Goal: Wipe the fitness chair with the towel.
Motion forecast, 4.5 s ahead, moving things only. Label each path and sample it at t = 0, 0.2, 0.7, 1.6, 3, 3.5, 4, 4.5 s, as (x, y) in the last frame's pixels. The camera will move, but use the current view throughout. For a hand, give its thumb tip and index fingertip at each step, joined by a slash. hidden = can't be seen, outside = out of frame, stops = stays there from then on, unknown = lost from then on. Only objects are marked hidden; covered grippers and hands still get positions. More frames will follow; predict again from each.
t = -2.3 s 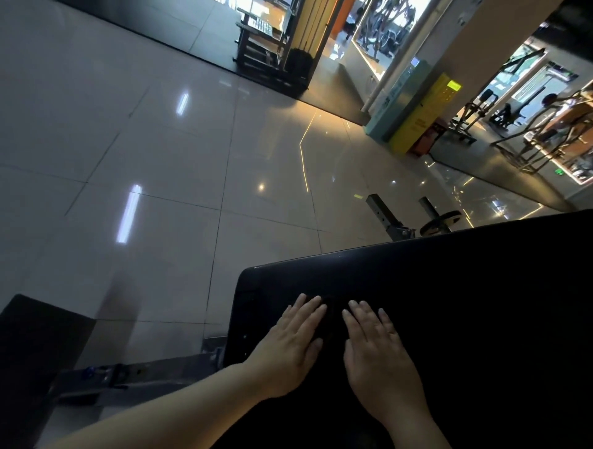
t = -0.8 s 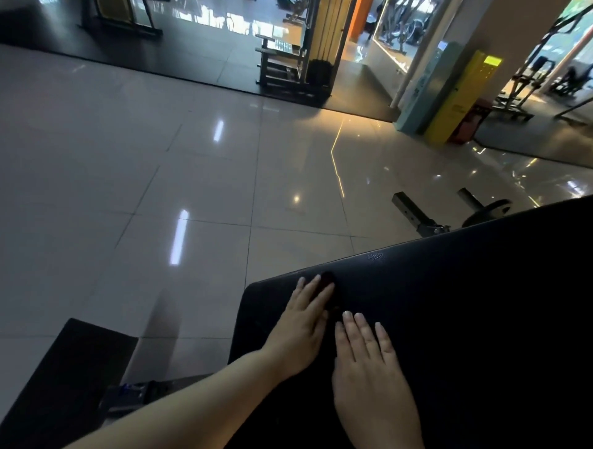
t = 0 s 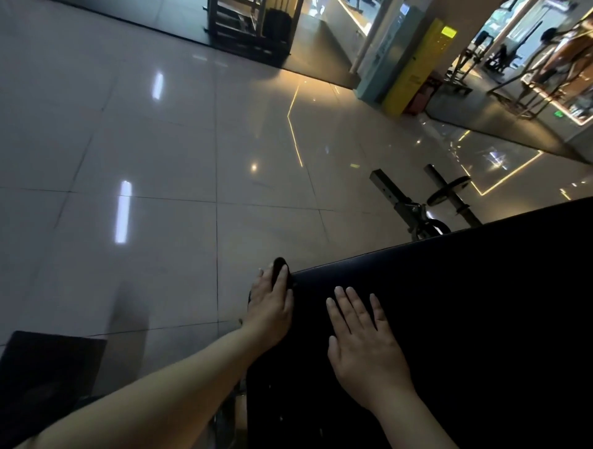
small dark red towel: (275, 279) (298, 312) (280, 281) (323, 267) (349, 336) (358, 382) (396, 410) (425, 424)
left hand: (292, 289)/(284, 265) (313, 339)/(316, 301) (296, 293)/(290, 265) (338, 288)/(330, 255) (284, 336)/(306, 299) (286, 335)/(305, 300) (282, 343)/(300, 304) (278, 345)/(299, 311)
right hand: (333, 338)/(336, 301) (333, 340)/(336, 302) (333, 340)/(336, 301) (362, 372)/(360, 337) (372, 354)/(369, 302) (379, 403)/(381, 352) outside/(411, 405) outside/(450, 394)

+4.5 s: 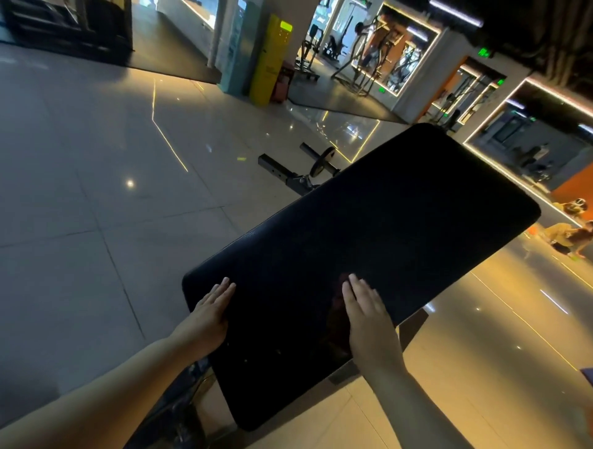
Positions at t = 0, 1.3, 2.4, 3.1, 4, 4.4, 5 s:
small dark red towel: (341, 309) (259, 332) (264, 314) (255, 343) (238, 317) (197, 277) (195, 270)
left hand: (224, 313)/(233, 280) (237, 337)/(237, 301) (281, 322)/(268, 293) (279, 357)/(285, 324) (259, 332)/(264, 300) (219, 281)/(219, 256) (203, 277)/(196, 259)
right hand: (351, 325)/(349, 283) (286, 333)/(256, 306) (312, 322)/(309, 296) (307, 323)/(307, 294) (289, 320)/(287, 288) stops

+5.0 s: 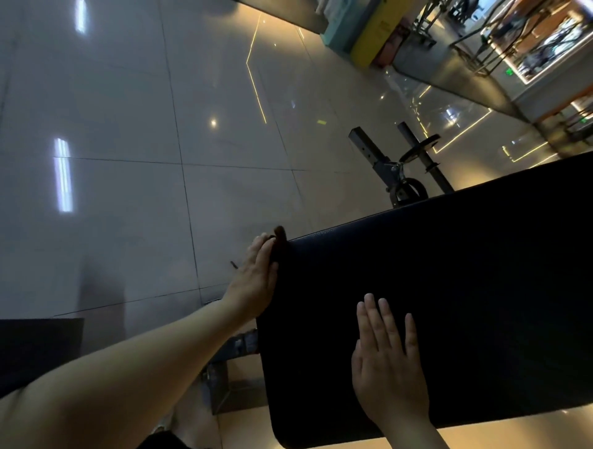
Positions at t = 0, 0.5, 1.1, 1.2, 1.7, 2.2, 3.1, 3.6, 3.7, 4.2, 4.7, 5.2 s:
small dark red towel: (269, 250) (281, 257) (292, 248) (309, 252) (278, 263) (268, 269) (319, 331) (326, 345) (364, 365) (408, 356) (403, 344) (389, 365)
left hand: (276, 261)/(272, 237) (297, 274)/(293, 244) (304, 262)/(303, 232) (331, 264)/(335, 230) (288, 280)/(289, 249) (275, 286)/(276, 255) (333, 364)/(325, 313) (339, 382)/(326, 321) (359, 369)/(334, 325) (355, 419)/(343, 340) (332, 371)/(321, 333) (341, 387)/(321, 334)
right hand: (359, 345)/(365, 307) (358, 345)/(364, 307) (360, 343)/(365, 305) (359, 344)/(366, 306) (364, 342)/(369, 306) (361, 343)/(368, 307) (397, 346)/(386, 320) (397, 376)/(400, 337) (384, 398)/(370, 354) (425, 369)/(427, 330) (429, 362)/(417, 324) (411, 385)/(388, 352)

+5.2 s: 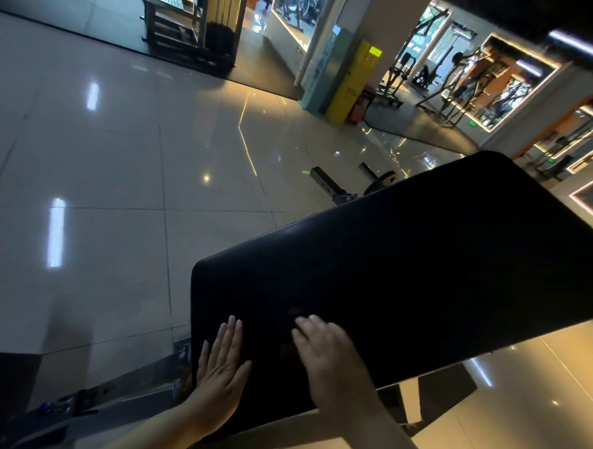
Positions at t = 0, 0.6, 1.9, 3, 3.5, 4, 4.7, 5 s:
small dark red towel: (296, 343) (346, 337) (394, 288) (247, 263) (199, 276) (220, 357) (276, 368) (210, 395)
left hand: (250, 364)/(242, 322) (245, 359)/(230, 318) (234, 353)/(240, 323) (219, 333)/(222, 304) (170, 338)/(182, 324) (161, 346)/(175, 333) (184, 366)/(194, 357) (199, 369)/(212, 366)
right hand: (315, 359)/(296, 332) (380, 346)/(355, 314) (405, 297)/(418, 257) (262, 264)/(249, 239) (203, 282)/(195, 256) (225, 355)/(202, 332) (294, 387)/(278, 345) (220, 395)/(210, 351)

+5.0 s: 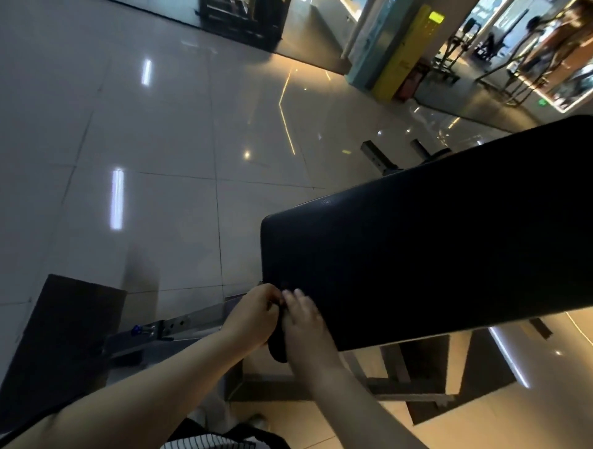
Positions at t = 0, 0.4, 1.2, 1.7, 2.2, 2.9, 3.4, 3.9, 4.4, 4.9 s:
small dark red towel: (284, 324) (386, 298) (400, 291) (442, 279) (500, 278) (449, 278) (471, 266) (580, 215) (502, 233) (358, 277)
left hand: (276, 302)/(287, 300) (292, 297)/(304, 292) (373, 293)/(385, 277) (438, 284)/(432, 262) (441, 290)/(434, 261) (434, 287)/(434, 261) (452, 276)/(446, 247) (451, 267)/(438, 246) (411, 268)/(403, 245) (326, 284)/(314, 261)
right hand: (293, 325)/(285, 288) (394, 315)/(399, 281) (410, 313)/(398, 285) (452, 300)/(447, 266) (527, 285)/(515, 255) (458, 296)/(459, 255) (486, 268)/(480, 231) outside (506, 231)/(503, 205) (368, 270)/(351, 242)

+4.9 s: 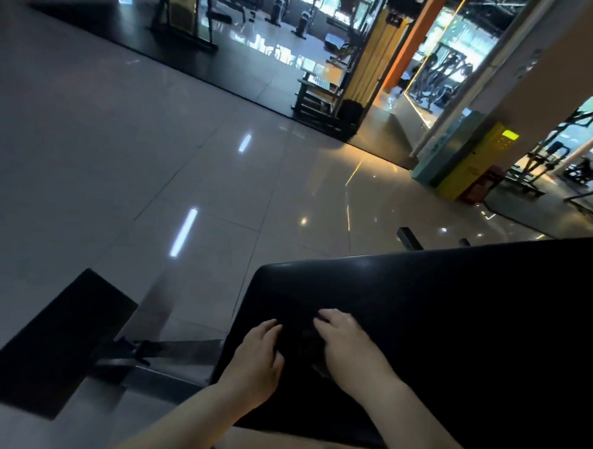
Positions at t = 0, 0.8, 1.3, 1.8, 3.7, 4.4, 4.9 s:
small dark red towel: (313, 346) (271, 274) (204, 378) (306, 393) (428, 379) (238, 352) (282, 388)
left hand: (280, 344)/(280, 317) (238, 348)/(249, 323) (204, 334)/(215, 324) (259, 360)/(273, 350) (410, 373)/(437, 335) (256, 346)/(259, 324) (292, 416)/(304, 399)
right hand: (326, 341)/(318, 306) (272, 275)/(273, 262) (205, 372)/(205, 346) (307, 409)/(320, 361) (501, 420)/(492, 378) (387, 393)/(396, 364) (382, 392)/(394, 358)

